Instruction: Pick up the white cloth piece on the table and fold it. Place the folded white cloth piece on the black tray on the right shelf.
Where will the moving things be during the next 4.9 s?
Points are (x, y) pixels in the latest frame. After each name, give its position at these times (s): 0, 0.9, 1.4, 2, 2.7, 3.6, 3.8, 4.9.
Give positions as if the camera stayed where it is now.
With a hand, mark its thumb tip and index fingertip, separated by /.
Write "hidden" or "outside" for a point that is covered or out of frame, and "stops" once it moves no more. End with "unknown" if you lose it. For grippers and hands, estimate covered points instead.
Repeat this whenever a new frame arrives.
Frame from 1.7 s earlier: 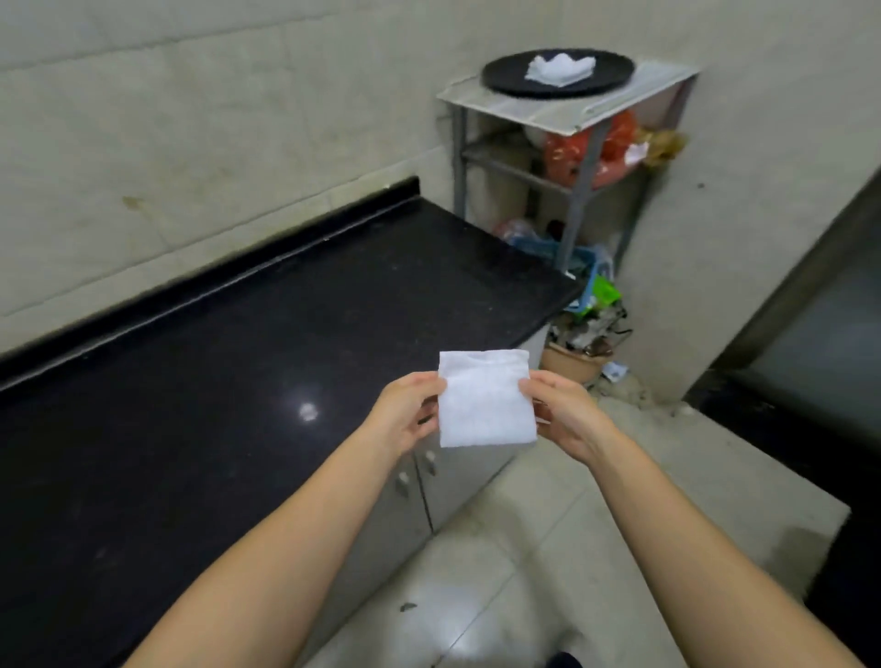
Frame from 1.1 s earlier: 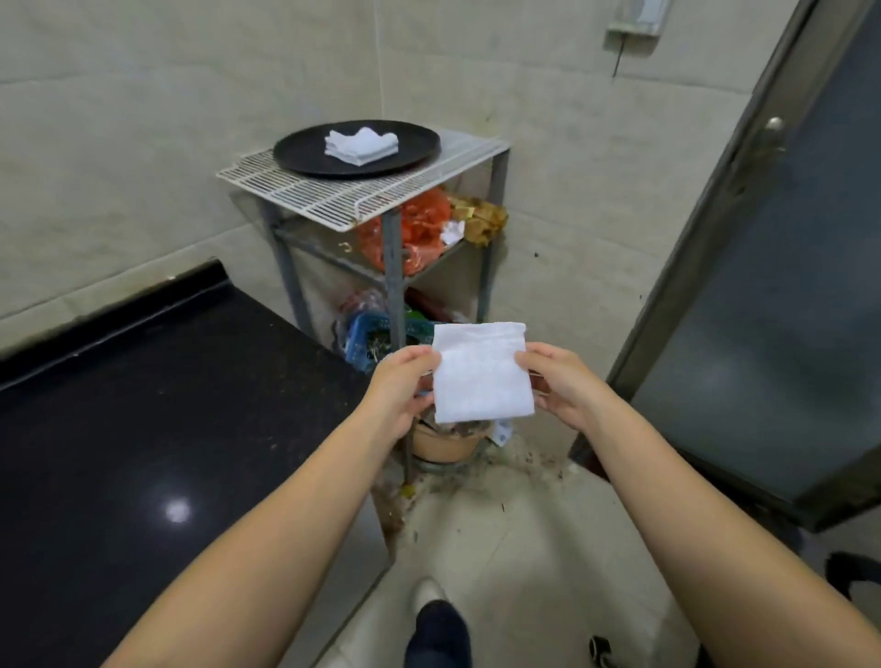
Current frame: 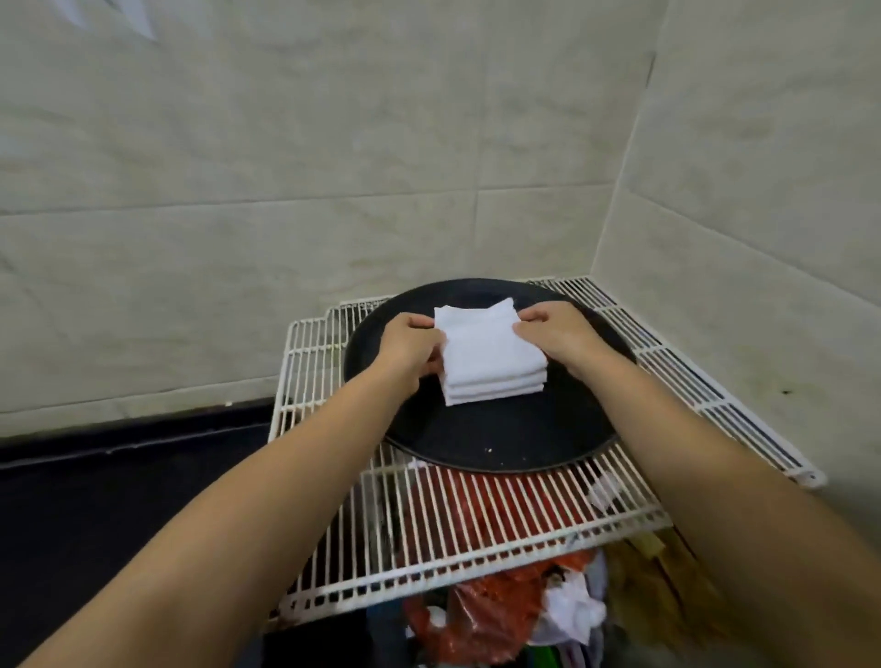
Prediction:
left hand: (440, 343)/(436, 325) outside unknown
right hand: (519, 326)/(511, 331) outside outside outside outside outside outside outside

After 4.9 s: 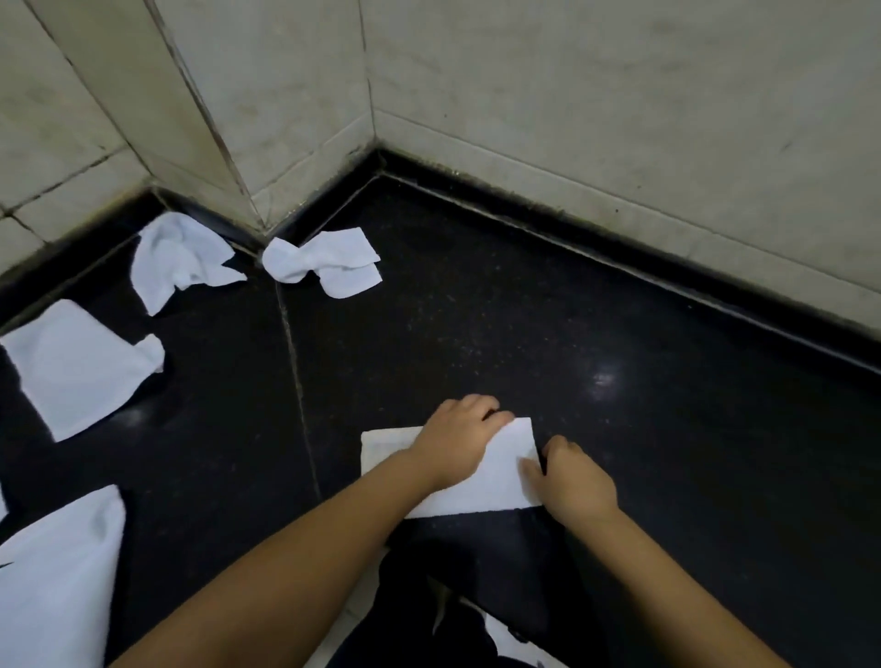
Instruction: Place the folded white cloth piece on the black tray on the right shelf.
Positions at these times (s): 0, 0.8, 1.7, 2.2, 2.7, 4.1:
white cloth: (468, 482) (525, 365) (499, 428) (496, 425) (528, 426) hidden
left hand: (477, 428)/(511, 400) (504, 313)/(507, 312) (473, 395)/(463, 396) (468, 413)/(436, 400) (497, 425)/(492, 409) unknown
right hand: (525, 454)/(547, 454) (582, 310)/(573, 308) (543, 400)/(544, 402) (525, 411)/(544, 409) (561, 426)/(556, 412) unknown

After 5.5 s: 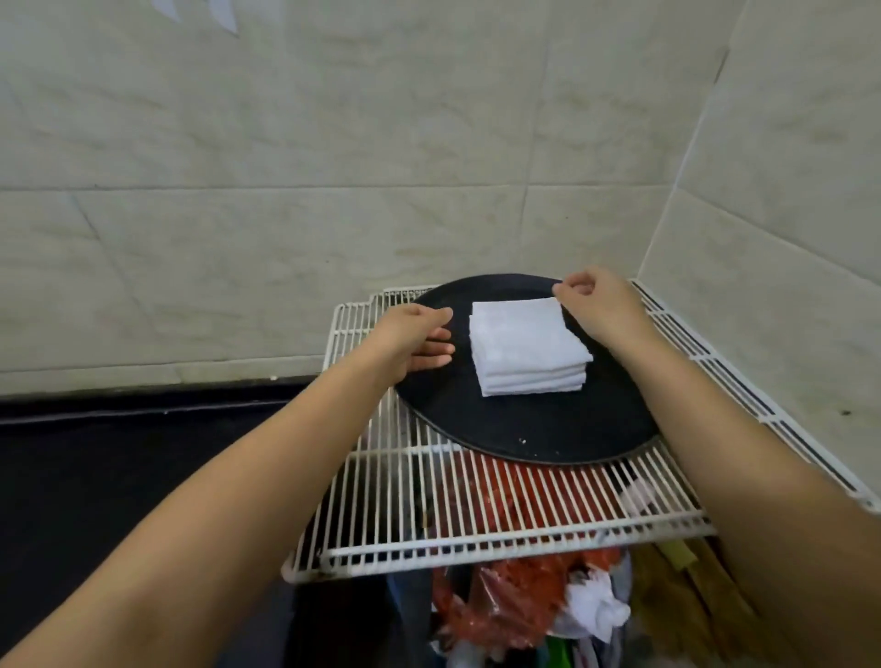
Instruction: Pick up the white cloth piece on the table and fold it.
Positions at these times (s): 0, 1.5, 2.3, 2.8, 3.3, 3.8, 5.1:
right hand: (556, 285)/(558, 287) outside unknown

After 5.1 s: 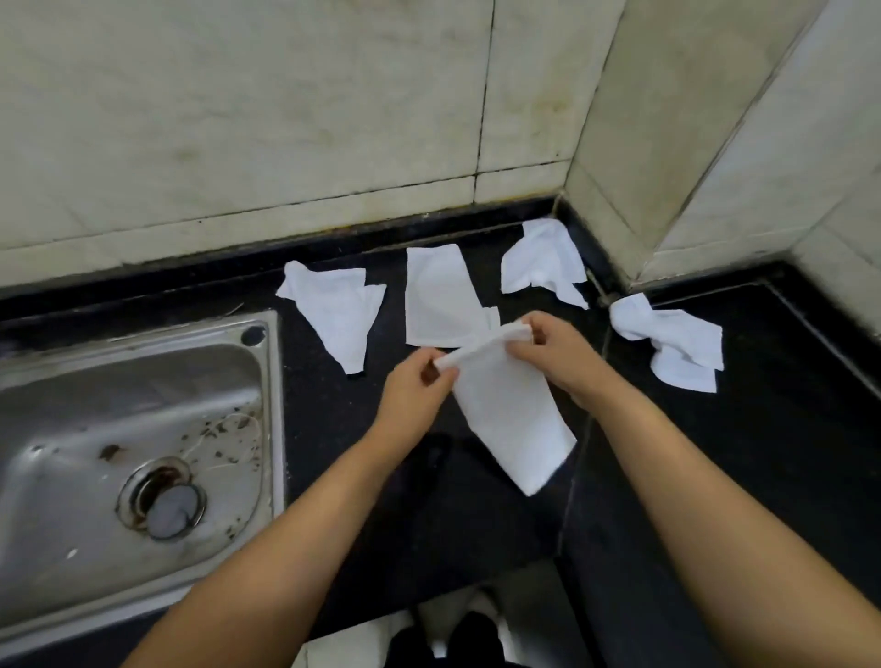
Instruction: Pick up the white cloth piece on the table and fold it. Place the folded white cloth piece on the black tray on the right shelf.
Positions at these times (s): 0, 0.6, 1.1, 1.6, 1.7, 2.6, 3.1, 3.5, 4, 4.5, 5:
white cloth: (507, 406) (484, 458) (483, 421) (480, 424) (479, 422) outside hidden hidden hidden hidden hidden
left hand: (453, 371)/(452, 375) (454, 509)/(466, 509) (449, 391)/(443, 396) (452, 412)/(435, 410) (454, 410)/(444, 413) outside unknown
right hand: (506, 346)/(510, 345) (526, 530)/(522, 526) (508, 390)/(508, 391) (504, 416)/(516, 409) (504, 418)/(508, 412) outside unknown

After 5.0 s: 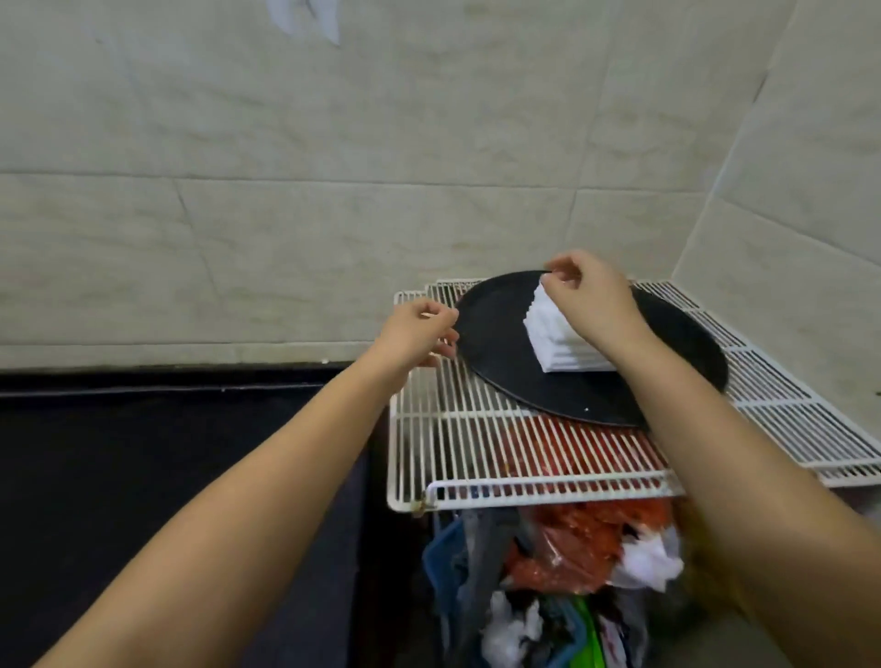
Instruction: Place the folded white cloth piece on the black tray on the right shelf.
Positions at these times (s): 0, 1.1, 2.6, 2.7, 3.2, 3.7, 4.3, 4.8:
left hand: (453, 308)/(453, 320) outside outside outside outside outside outside outside
right hand: (545, 274)/(543, 265) outside outside outside outside outside outside outside

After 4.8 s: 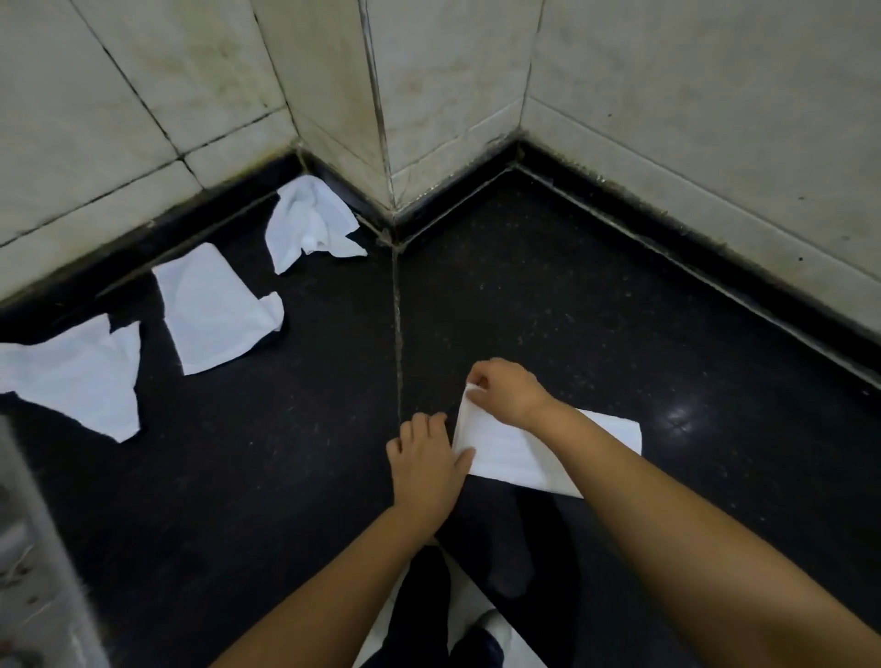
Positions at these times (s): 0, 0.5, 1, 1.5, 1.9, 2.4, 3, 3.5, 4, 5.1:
white cloth: (530, 452) (583, 340) (540, 498) (519, 403) (516, 407) (618, 533) outside hidden hidden hidden
left hand: (468, 440)/(444, 413) (521, 299)/(528, 301) (470, 500)/(477, 502) (481, 373)/(477, 378) (472, 398)/(451, 391) (533, 456)/(521, 422) outside unknown
right hand: (469, 388)/(467, 380) (611, 276)/(612, 270) (547, 512)/(546, 514) (548, 384)/(545, 387) (536, 404)/(558, 405) (606, 460)/(608, 433) outside unknown

